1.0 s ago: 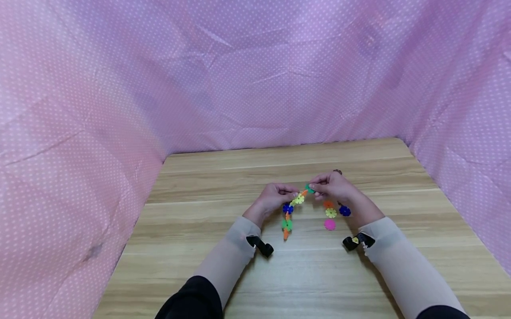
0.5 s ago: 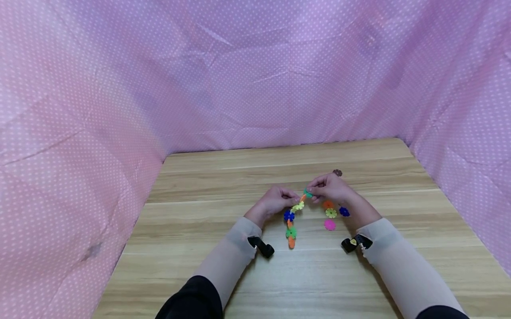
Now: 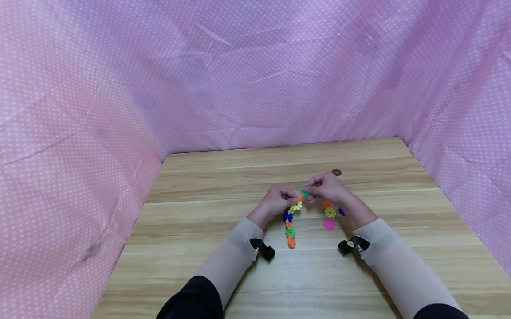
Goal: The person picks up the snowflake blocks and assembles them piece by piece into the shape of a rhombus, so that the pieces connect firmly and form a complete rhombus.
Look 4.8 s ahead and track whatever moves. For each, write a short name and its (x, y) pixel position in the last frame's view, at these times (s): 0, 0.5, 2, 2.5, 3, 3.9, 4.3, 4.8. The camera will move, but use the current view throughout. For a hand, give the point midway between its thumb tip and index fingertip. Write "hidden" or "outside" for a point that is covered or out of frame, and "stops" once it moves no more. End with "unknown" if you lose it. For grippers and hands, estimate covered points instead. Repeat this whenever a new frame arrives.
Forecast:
multicolored snowflake block chain: (291, 214) (290, 214) (300, 214) (303, 220) (297, 220) (314, 211) stops
left hand: (298, 202) (297, 199) (297, 190) stops
right hand: (304, 191) (302, 189) (305, 185) (302, 189) (328, 183) (339, 193) (339, 189) (337, 189)

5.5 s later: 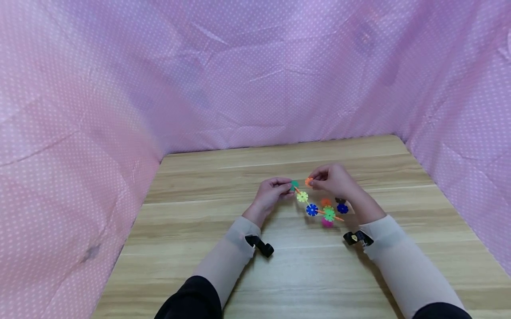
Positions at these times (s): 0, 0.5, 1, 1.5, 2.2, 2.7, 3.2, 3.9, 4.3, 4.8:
orange snowflake block: (308, 182) (302, 184) (301, 187) (299, 188) (301, 186) stops
brown snowflake block: (335, 170) (335, 170) (335, 170) (335, 170) (337, 175) (338, 178) (342, 183) (317, 179) (309, 181) (307, 182)
right hand: (309, 183) (302, 187) (301, 189) (298, 191) (324, 175) (339, 176) (342, 184) (318, 179) (310, 181) (306, 184)

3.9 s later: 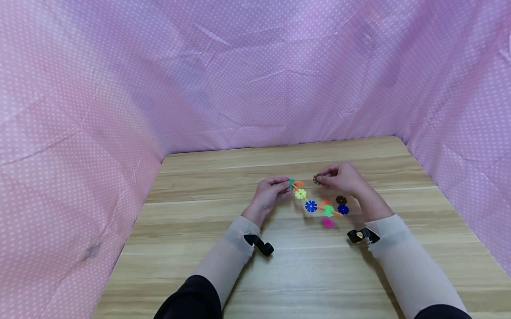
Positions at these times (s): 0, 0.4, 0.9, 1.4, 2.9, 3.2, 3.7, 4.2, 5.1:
brown snowflake block: (317, 179) (309, 181) (307, 183) (308, 184) (305, 182) stops
red snowflake block: (327, 185) hidden hidden hidden (330, 184) (325, 182) (316, 178) (311, 179) (308, 180)
right hand: (318, 179) (311, 182) (307, 184) (308, 185) (329, 186) (326, 184) (317, 179) (312, 180) (309, 182)

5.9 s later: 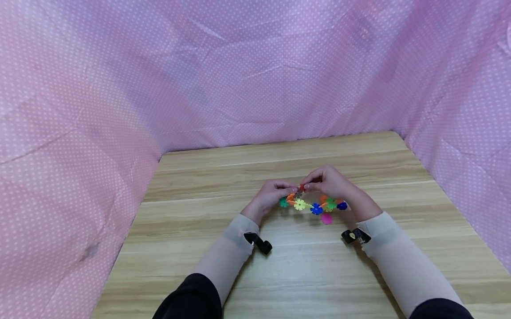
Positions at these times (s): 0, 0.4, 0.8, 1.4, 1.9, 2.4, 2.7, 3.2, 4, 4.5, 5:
brown snowflake block: (339, 195) (339, 195) (337, 189) (326, 175) (310, 182) (309, 185) (308, 187) (308, 188) (306, 184) (306, 184) (301, 180)
orange snowflake block: (323, 198) (323, 198) (323, 198) (323, 198) (323, 198) (323, 198) (323, 198) (323, 198) (323, 196) (324, 189) (315, 179)
right hand: (303, 187) (331, 186) (337, 191) (325, 179) (311, 181) (309, 185) (308, 186) (307, 187) (323, 196) (324, 191) (316, 181)

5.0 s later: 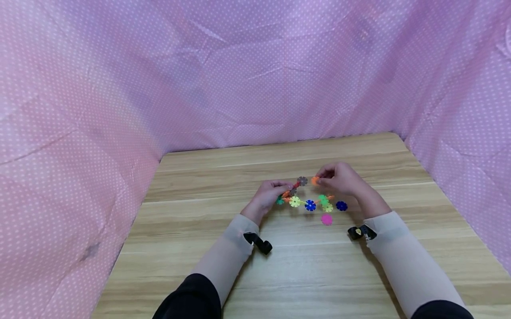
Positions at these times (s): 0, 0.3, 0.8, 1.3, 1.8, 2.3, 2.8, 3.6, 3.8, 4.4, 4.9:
orange snowflake block: (286, 195) (285, 194) (286, 194) (282, 202) stops
brown snowflake block: (292, 191) (291, 190) (292, 191) (288, 197) stops
red snowflake block: (296, 186) (295, 184) (295, 185) (291, 190) stops
brown snowflake block: (302, 181) (301, 179) (301, 180) (296, 186) stops
orange snowflake block: (315, 180) (311, 178) (309, 179) (304, 183) stops
yellow snowflake block: (328, 207) (328, 207) (328, 207) (328, 207) (328, 207) (328, 207) (328, 207) (325, 194) (326, 188) (313, 175) (308, 180)
right hand: (317, 182) (313, 180) (310, 181) (304, 185) (300, 189) (301, 188) (324, 194) (326, 196) (325, 190) (314, 175) (310, 180)

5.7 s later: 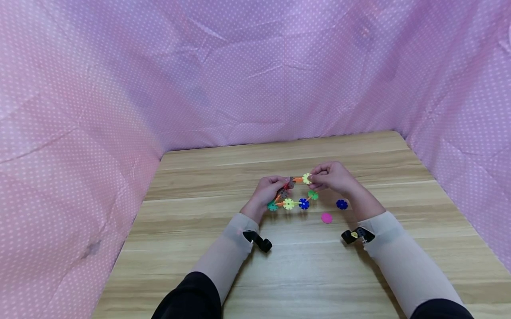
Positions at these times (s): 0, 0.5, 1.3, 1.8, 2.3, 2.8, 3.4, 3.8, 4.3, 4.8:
blue snowflake block: (342, 204) (342, 204) (341, 204) (336, 193) (336, 193) (320, 171) (312, 174) (311, 175) (309, 175) (309, 183)
right hand: (309, 179) (307, 180) (345, 201) (337, 193) (338, 192) (322, 172) (314, 176) (311, 178) (326, 189) (327, 206)

